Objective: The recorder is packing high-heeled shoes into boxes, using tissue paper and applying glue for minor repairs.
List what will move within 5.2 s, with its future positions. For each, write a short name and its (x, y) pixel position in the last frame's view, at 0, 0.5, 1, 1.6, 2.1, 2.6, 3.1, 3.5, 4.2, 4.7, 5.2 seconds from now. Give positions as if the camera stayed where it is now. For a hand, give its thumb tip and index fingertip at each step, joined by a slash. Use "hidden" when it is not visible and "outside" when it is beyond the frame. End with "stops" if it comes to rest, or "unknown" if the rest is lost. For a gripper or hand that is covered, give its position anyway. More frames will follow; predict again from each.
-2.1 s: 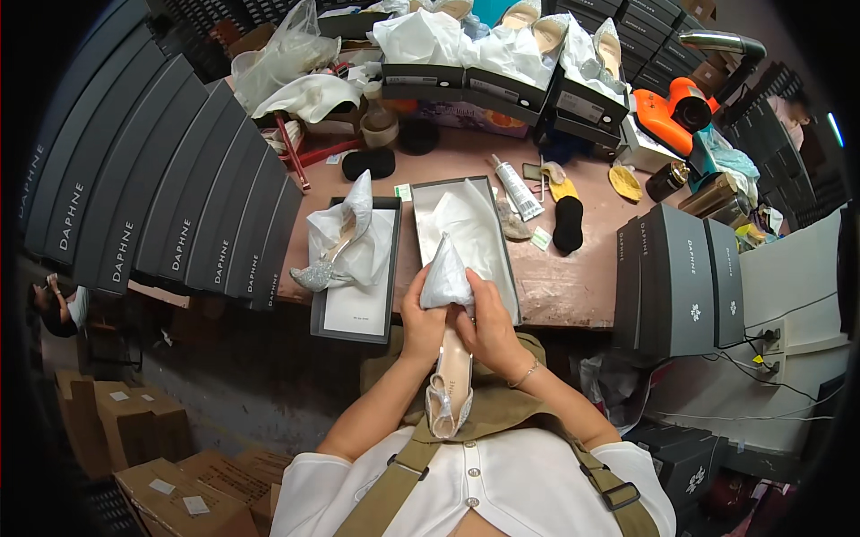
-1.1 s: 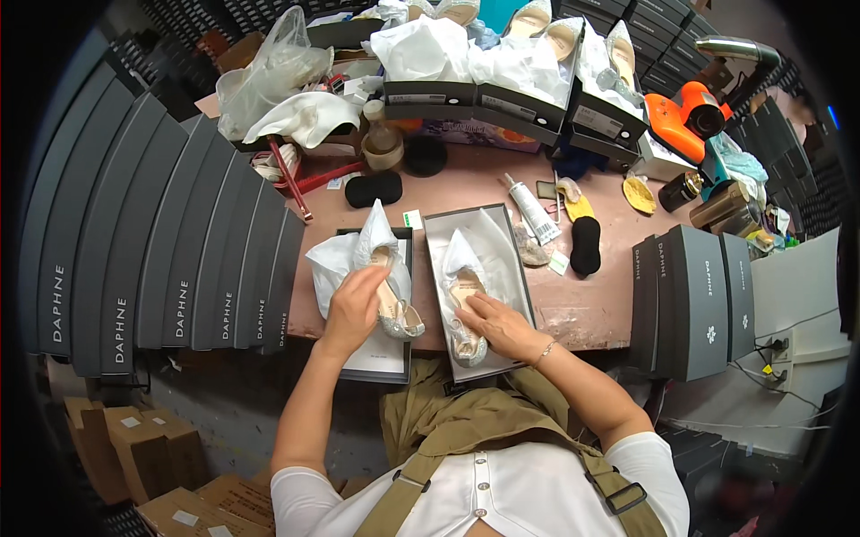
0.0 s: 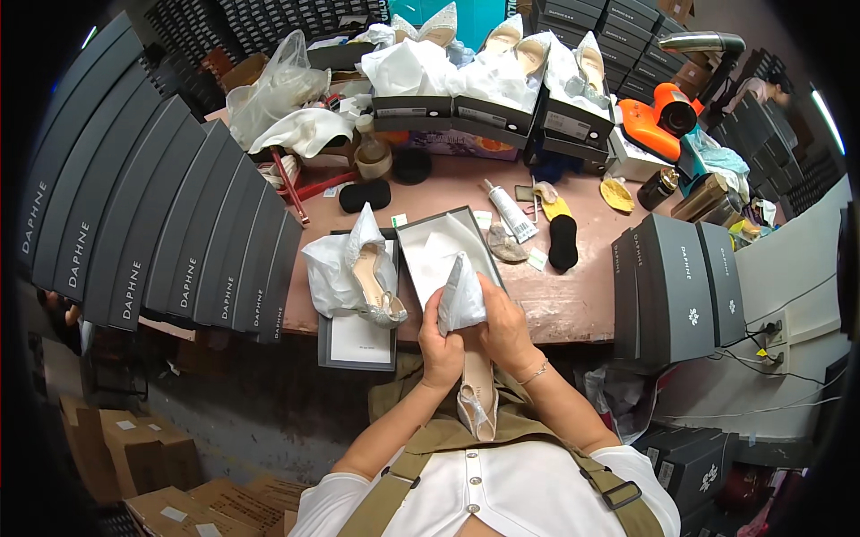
silver glitter high-heeled shoe: (470, 344) (469, 344) (446, 340) (508, 229) (455, 306) (445, 286) (435, 307) (430, 359) (401, 339) (390, 330) (404, 344)
silver glitter high-heeled shoe: (370, 268) (370, 268) (370, 268) (355, 239) (407, 330) (367, 260) (366, 279) stops
black oval sponge: (563, 242) (563, 242) (563, 242) (563, 242) (563, 242) (563, 242) (562, 237) (424, 307) (426, 332) (413, 369) (450, 308)
left hand: (452, 327)/(445, 286) (463, 320)/(451, 276) (427, 301)/(418, 276) (349, 264)/(354, 245) (393, 320)/(416, 310) (389, 287)/(383, 279) (437, 306)/(451, 301) (432, 334)/(442, 320) (408, 347)/(424, 332) (395, 340)/(409, 332) (409, 363)/(414, 356)
right hand: (488, 314)/(481, 274) (482, 330)/(486, 264) (481, 347)/(455, 328) (507, 274)/(507, 263) (473, 311)/(452, 311) (464, 284)/(452, 302) (556, 245)/(570, 231) (450, 339)/(429, 308) (451, 355)/(431, 320) (436, 387)/(413, 362) (475, 330)/(449, 314)

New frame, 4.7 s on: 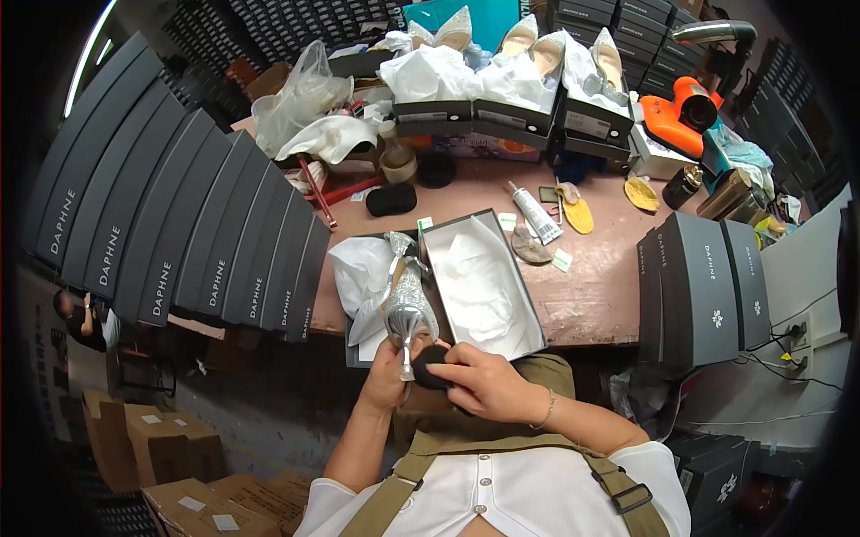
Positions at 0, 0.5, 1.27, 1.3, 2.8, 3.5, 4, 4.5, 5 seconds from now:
silver glitter high-heeled shoe: (411, 329) (426, 344) (442, 327) (440, 325) (508, 339) (465, 351) (453, 337) (456, 341) (463, 378)
black oval sponge: (433, 368) (470, 309) (579, 234) (580, 234) (587, 230) stops
yellow and beige cleaning pad: (575, 209) (575, 209) (575, 209) (575, 209) (575, 209) (575, 209) (564, 192) (547, 214) (466, 365)
left hand: (416, 339)/(430, 331) (430, 362)/(436, 356) (424, 301)/(453, 290) (426, 302)/(455, 292) (509, 302)/(491, 259) (452, 306)/(462, 275) (447, 291)/(455, 268) (446, 297)/(448, 271) (455, 324)/(461, 292)
right hand: (454, 386)/(432, 361) (493, 331)/(468, 315) (568, 231)/(577, 201) (557, 224)/(569, 193) (539, 411)/(499, 389) (520, 341)/(511, 334) (563, 199)/(573, 182) (545, 221)/(540, 199) (493, 371)/(464, 355)

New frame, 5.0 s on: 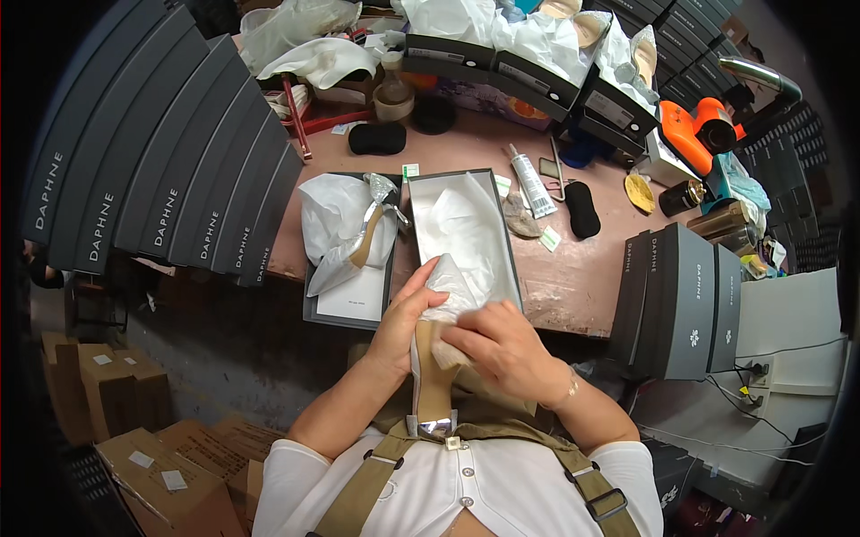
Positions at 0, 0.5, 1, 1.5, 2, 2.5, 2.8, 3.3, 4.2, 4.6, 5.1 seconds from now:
silver glitter high-heeled shoe: (437, 356) (436, 354) (431, 345) (385, 321) (555, 284) (564, 278) (561, 282) (512, 329) (556, 328) (534, 333) hidden
yellow and beige cleaning pad: (451, 349) (443, 335) (441, 340) (547, 214) stops
white tissue shoe bag: (465, 235) (465, 235) (465, 235) (465, 235) (465, 235) (479, 256) (557, 141) (512, 228) (523, 248) (552, 259) (568, 321)
left hand: (438, 294)/(446, 257) (436, 296)/(441, 256) (430, 288)/(436, 248) (349, 269)/(368, 219) (442, 224)/(422, 206) (435, 189)/(432, 183) (454, 182)/(463, 170) (451, 269)/(444, 249) (425, 255)/(430, 232) (515, 286)/(518, 265) (545, 418)/(567, 413)
right hand: (474, 355)/(446, 335) (468, 344)/(437, 320) (468, 348)/(440, 322) (483, 323)/(477, 275) (576, 366)/(536, 306) (596, 374)/(541, 308) (600, 365)/(545, 301) (548, 401)/(515, 343) (577, 355)/(549, 309) (559, 404)/(530, 334) (561, 324)/(550, 303)

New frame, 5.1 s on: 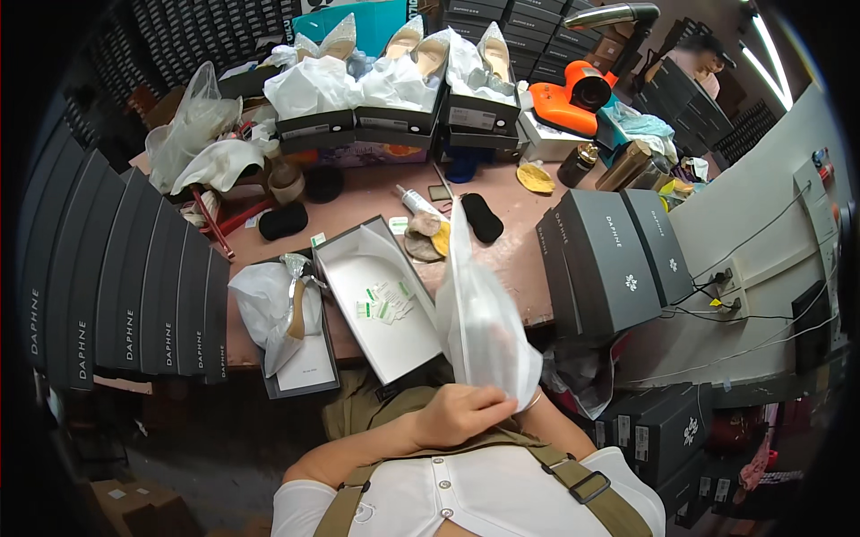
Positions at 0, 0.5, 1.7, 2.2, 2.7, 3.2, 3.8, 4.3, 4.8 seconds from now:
silver glitter high-heeled shoe: (294, 315) (292, 303) (396, 315) (333, 345) (361, 346) (349, 371) (356, 355) (338, 381) (337, 342)
white tissue shoe bag: (484, 320) (502, 242) (470, 229) stops
white tissue shoe bag: (263, 298) (263, 298) (278, 296) (282, 279) (280, 282) (278, 276) (286, 289) (278, 286) (281, 263)
left hand: (497, 412)/(514, 400) (307, 323)/(290, 314) (315, 323)/(308, 318) (227, 243)/(220, 238) (321, 303)/(312, 281) (312, 287)/(308, 285) (325, 299)/(315, 286) (291, 292)/(286, 290) (245, 299)/(243, 292)
right hand: (484, 325)/(470, 311) (484, 333)/(480, 311) (500, 345)/(455, 327) (458, 352)/(415, 342) (469, 355)/(428, 344) (477, 364)/(423, 358) (451, 340)/(418, 350) (473, 372)/(422, 366) (435, 315)/(390, 327)

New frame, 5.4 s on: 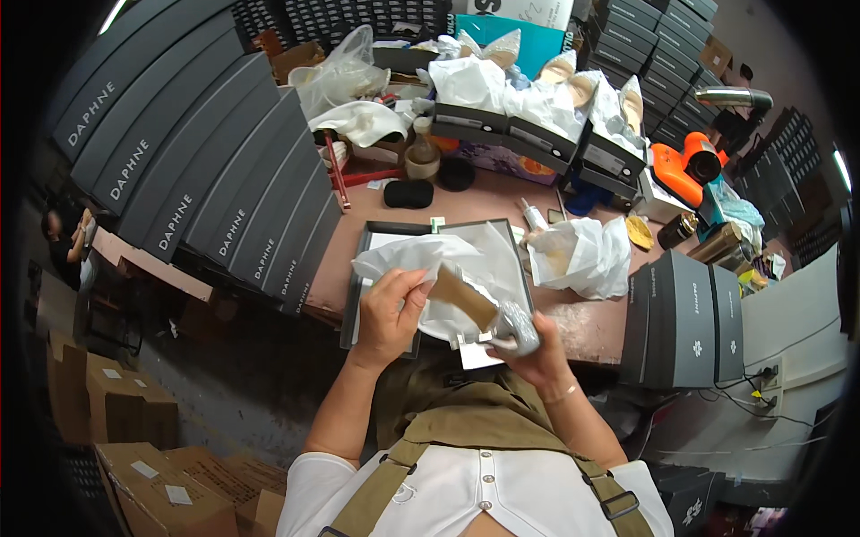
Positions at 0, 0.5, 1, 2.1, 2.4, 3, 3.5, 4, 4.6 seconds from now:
silver glitter high-heeled shoe: (470, 302) (480, 283) (475, 309) hidden hidden hidden hidden hidden hidden
white tissue shoe bag: (423, 271) (456, 258) (442, 250) (465, 273) (462, 286) (345, 252) (545, 318) (490, 365) (491, 308)
left hand: (424, 286)/(423, 276) (496, 335)/(505, 324) (463, 305)/(464, 290) (511, 377)/(514, 367) (522, 404)/(532, 391) (343, 302)/(319, 279) (473, 297)/(501, 256) (499, 266)/(507, 267) (472, 267)/(479, 268)
right hand: (540, 312)/(500, 312) (535, 310)/(503, 289) (489, 321)/(476, 309) (512, 286)/(482, 274) (468, 291)/(458, 266) (452, 383)/(438, 351) (554, 338)/(539, 321) (484, 366)/(472, 357) (468, 327)/(470, 319)

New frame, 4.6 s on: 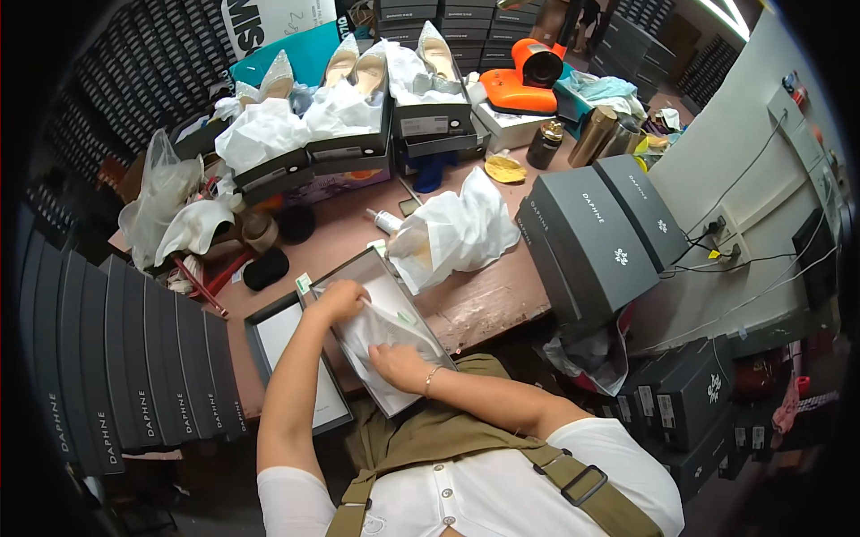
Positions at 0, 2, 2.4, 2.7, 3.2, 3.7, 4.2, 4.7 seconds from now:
white tissue shoe bag: (454, 232) (465, 309) (375, 323) (358, 325) (363, 330) hidden hidden hidden
white tissue shoe bag: (387, 338) (363, 343) hidden hidden hidden hidden hidden hidden
dark gray shoebox with white interior: (382, 329) (382, 329) (382, 329) (382, 329) (382, 329) (366, 343) (467, 246) hidden
dark gray DAPHNE shoebox lid: (298, 365) (298, 365) (298, 365) (298, 365) (284, 356) (357, 328) (465, 231) hidden
left hand: (356, 304)/(364, 299) (430, 286)/(421, 265) (389, 350)/(382, 340) (384, 346)/(379, 334) (313, 377)/(310, 390) (328, 352)/(329, 343) (391, 321)/(386, 272) (367, 371)/(354, 344)
right hand: (382, 363)/(380, 354) (477, 319)/(470, 292) (369, 308)/(367, 287) (369, 332)/(356, 301) (360, 326)/(349, 293) (365, 299)/(389, 300) (528, 215)/(505, 193) (388, 154)/(324, 104)

